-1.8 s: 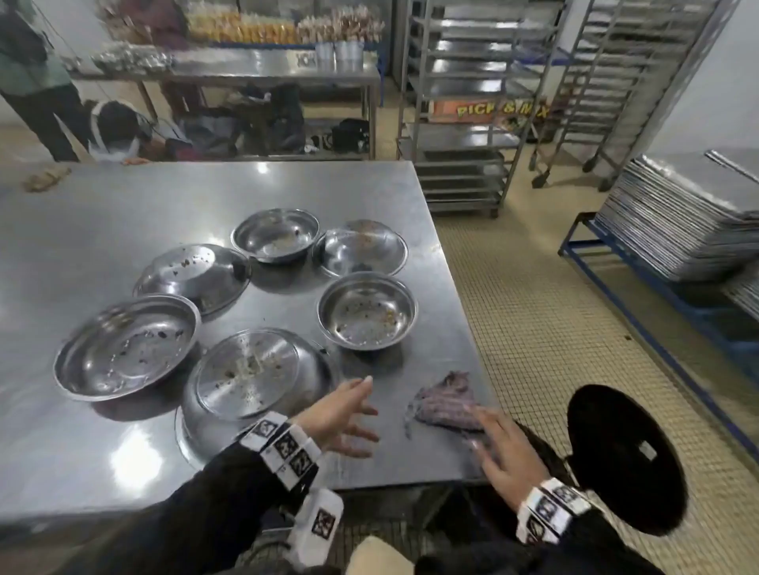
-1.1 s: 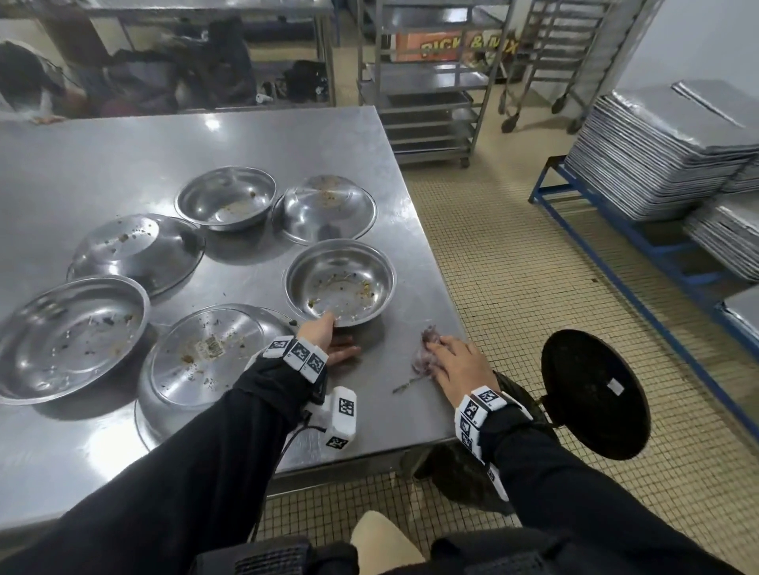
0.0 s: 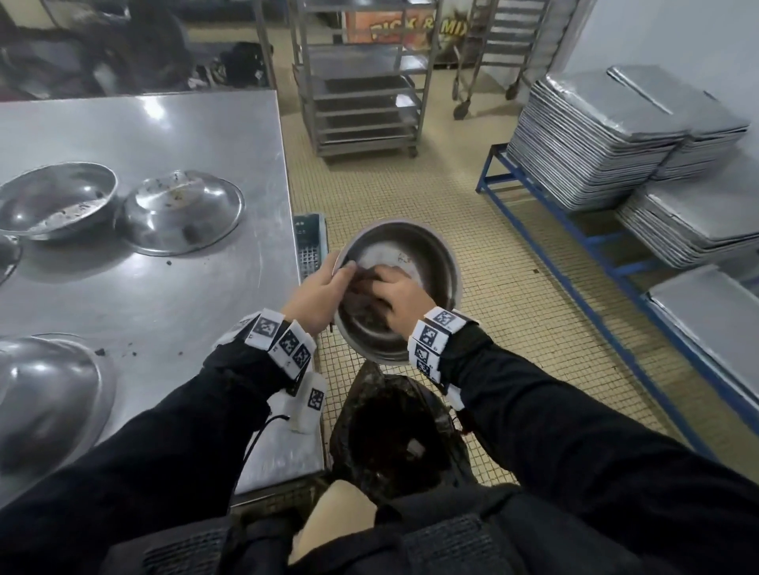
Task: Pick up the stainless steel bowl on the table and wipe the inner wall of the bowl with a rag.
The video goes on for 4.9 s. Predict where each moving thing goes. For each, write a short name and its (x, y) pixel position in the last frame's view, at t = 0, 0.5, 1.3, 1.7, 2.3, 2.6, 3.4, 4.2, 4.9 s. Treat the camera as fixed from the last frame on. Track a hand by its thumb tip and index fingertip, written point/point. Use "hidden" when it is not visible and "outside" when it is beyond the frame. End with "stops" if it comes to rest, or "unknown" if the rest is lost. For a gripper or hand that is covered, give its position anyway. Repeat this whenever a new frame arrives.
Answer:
small stainless steel bowl: (395, 290) (387, 277) (369, 241) (366, 253) (380, 264) (366, 257) (360, 261) (357, 262) (349, 238)
grayish purple rag: (365, 296) (395, 320) (374, 268) (378, 316) (363, 239) (342, 296) (349, 302) (401, 240) (416, 249)
left hand: (356, 261)/(363, 254) (348, 257)/(351, 239) (321, 238)/(328, 205) (325, 251)/(324, 212) (343, 243)/(354, 231) (321, 240)/(329, 222) (315, 244)/(321, 237) (315, 246)/(330, 246) (331, 279)/(313, 250)
right hand: (374, 302)/(356, 285) (409, 320)/(392, 310) (384, 285)/(366, 272) (391, 312)/(372, 307) (366, 253)/(359, 239) (350, 314)/(331, 300) (328, 322)/(316, 298) (384, 274)/(397, 238) (406, 248)/(403, 252)

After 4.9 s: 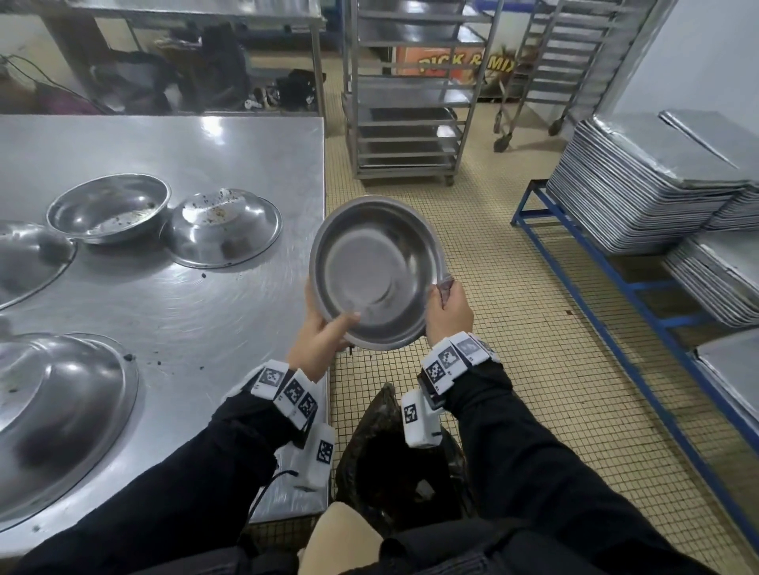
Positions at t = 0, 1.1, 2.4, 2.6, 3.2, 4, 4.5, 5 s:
small stainless steel bowl: (377, 273) (364, 283) (361, 256) (344, 263) (357, 276) (366, 299) (357, 254) (336, 277)
grayish purple rag: (445, 288) (365, 332) (438, 278) (431, 282) (382, 306) (411, 264) (428, 270) (404, 295)
left hand: (355, 312)/(340, 280) (315, 275)/(318, 254) (336, 297)/(313, 250) (307, 282)/(296, 253) (307, 256)/(314, 241) (317, 265)/(335, 275) (334, 281)/(305, 234) (297, 268)/(288, 237)
right hand: (434, 286)/(430, 289) (323, 352)/(320, 317) (430, 274)/(424, 268) (428, 273)/(426, 261) (353, 327)/(348, 306) (407, 284)/(418, 248) (418, 268)/(416, 268) (396, 290)/(396, 281)

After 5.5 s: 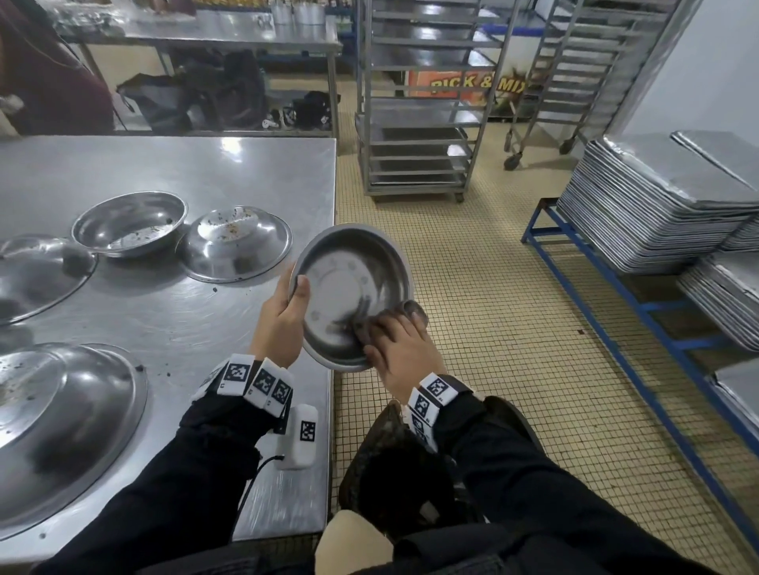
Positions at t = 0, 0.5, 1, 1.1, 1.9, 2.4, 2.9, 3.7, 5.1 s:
small stainless steel bowl: (351, 296) (349, 319) (353, 319) (358, 319) (361, 321) (363, 305) (360, 271) (369, 296) (371, 305)
grayish purple rag: (385, 318) (395, 313) (396, 280) (402, 279) (422, 291) (432, 286) (428, 289) (432, 269) (426, 301)
left hand: (302, 275)/(314, 260) (305, 288)/(323, 292) (301, 284)/(324, 297) (305, 286)/(327, 297) (305, 289)/(326, 280) (307, 280)/(321, 275) (310, 282)/(325, 274) (312, 274)/(345, 277) (319, 297)/(331, 289)
right hand: (367, 346)/(369, 328) (376, 338)/(375, 311) (395, 276)/(400, 266) (403, 276)/(407, 269) (421, 287)/(421, 288) (432, 284)/(431, 276) (420, 287)/(431, 287) (431, 271)/(430, 270) (429, 315)/(438, 302)

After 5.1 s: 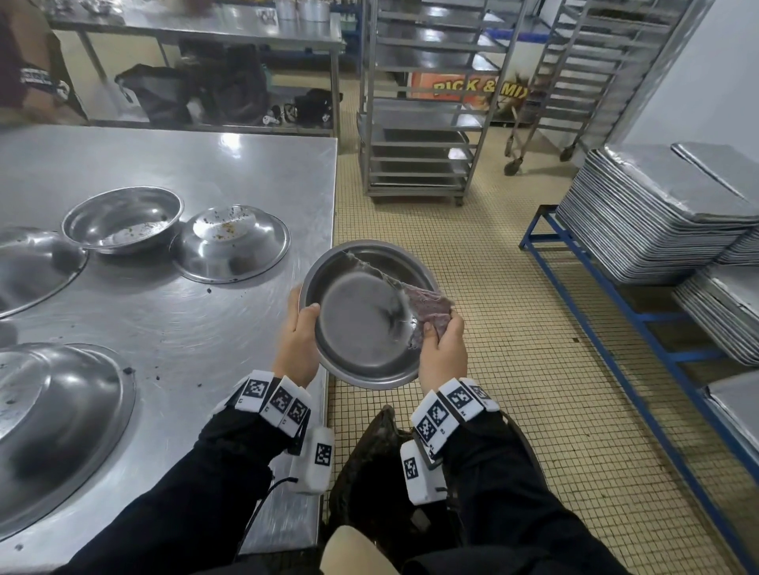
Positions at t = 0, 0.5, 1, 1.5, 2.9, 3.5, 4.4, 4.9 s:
small stainless steel bowl: (370, 314) (369, 351) (365, 386) (364, 350) (375, 330) (370, 315) (362, 323) (368, 354)
grayish purple rag: (426, 311) (396, 293) (391, 306) (429, 305) (430, 306) (412, 304) (416, 357) (382, 304)
left hand: (317, 305)/(329, 297) (331, 327)/(349, 306) (361, 335)/(373, 320) (315, 312)/(328, 308) (331, 296)/(341, 313) (325, 290)/(342, 302) (310, 294)/(327, 309) (352, 301)/(360, 317)
right hand: (429, 325)/(438, 312) (409, 301)/(415, 277) (400, 307)/(389, 299) (436, 309)/(425, 313) (437, 319)/(444, 304) (418, 309)/(428, 282) (428, 339)/(431, 327) (393, 322)/(394, 293)

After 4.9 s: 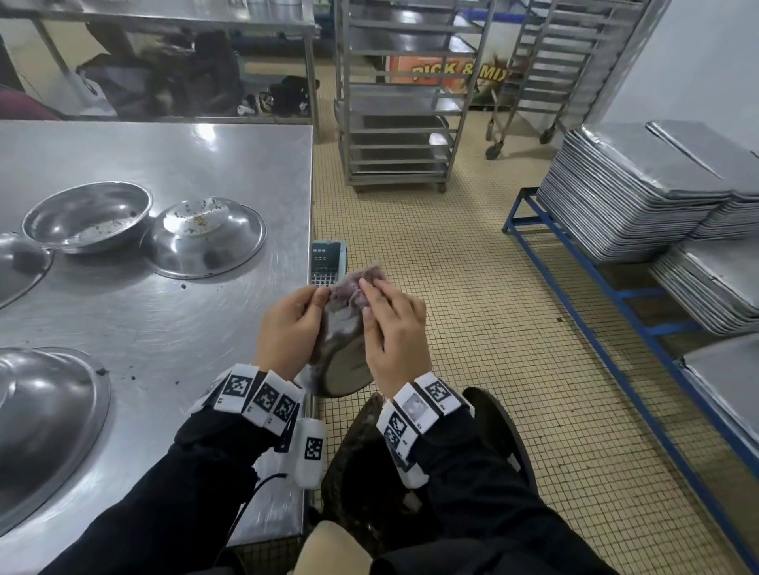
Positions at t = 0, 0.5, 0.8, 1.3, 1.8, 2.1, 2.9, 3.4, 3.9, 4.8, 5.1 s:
small stainless steel bowl: (344, 341) (350, 327) (356, 338) (375, 345) (359, 344) (340, 355) (351, 342) (368, 353) (356, 376) (366, 341) (369, 338)
grayish purple rag: (356, 290) (388, 288) (398, 307) (429, 326) (408, 305) (365, 302) (400, 288) (442, 316) (390, 312) (414, 302) (405, 278)
left hand: (325, 289)/(334, 305) (319, 276)/(328, 299) (329, 282)/(328, 317) (330, 303)/(341, 308) (333, 296)/(338, 320) (330, 296)/(329, 333) (321, 289)/(325, 325) (311, 318)/(321, 316) (343, 314)/(345, 327) (324, 292)/(333, 318) (338, 290)/(344, 315)
right hand: (367, 308)/(367, 279) (395, 300)/(393, 281) (411, 288)/(404, 281) (432, 298)/(427, 307) (409, 302)/(419, 289) (368, 315)/(377, 289) (402, 303)/(405, 281) (436, 312)/(435, 311) (395, 311)/(395, 309) (412, 330)/(416, 300) (412, 288)/(417, 266)

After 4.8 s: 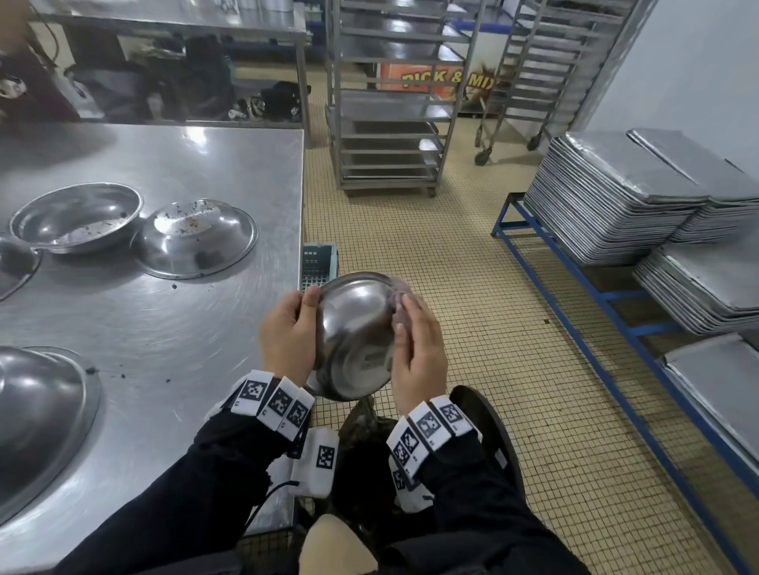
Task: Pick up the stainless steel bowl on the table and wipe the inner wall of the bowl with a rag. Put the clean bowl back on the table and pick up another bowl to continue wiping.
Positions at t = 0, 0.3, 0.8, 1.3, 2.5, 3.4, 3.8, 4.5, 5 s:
small stainless steel bowl: (355, 336) (358, 333) (370, 333) (372, 352) (344, 325) (368, 308) (294, 300) (189, 351) (190, 351)
grayish purple rag: (401, 298) (392, 275) (443, 323) (402, 292) (368, 277) (426, 355) (360, 355) (281, 300) (230, 265)
left hand: (314, 288)/(323, 313) (328, 286)/(334, 310) (306, 303)/(321, 309) (356, 298)/(357, 308) (322, 284)/(334, 301) (312, 304)/(308, 280) (228, 324)/(230, 304) (132, 387)/(117, 373) (76, 331)/(52, 337)
right hand: (399, 324)/(403, 296) (399, 283)/(404, 263) (436, 313)/(431, 315) (395, 295)/(394, 294) (367, 300)/(366, 278) (421, 332)/(415, 320) (353, 310)/(354, 310) (238, 329)/(251, 304) (232, 271)/(229, 242)

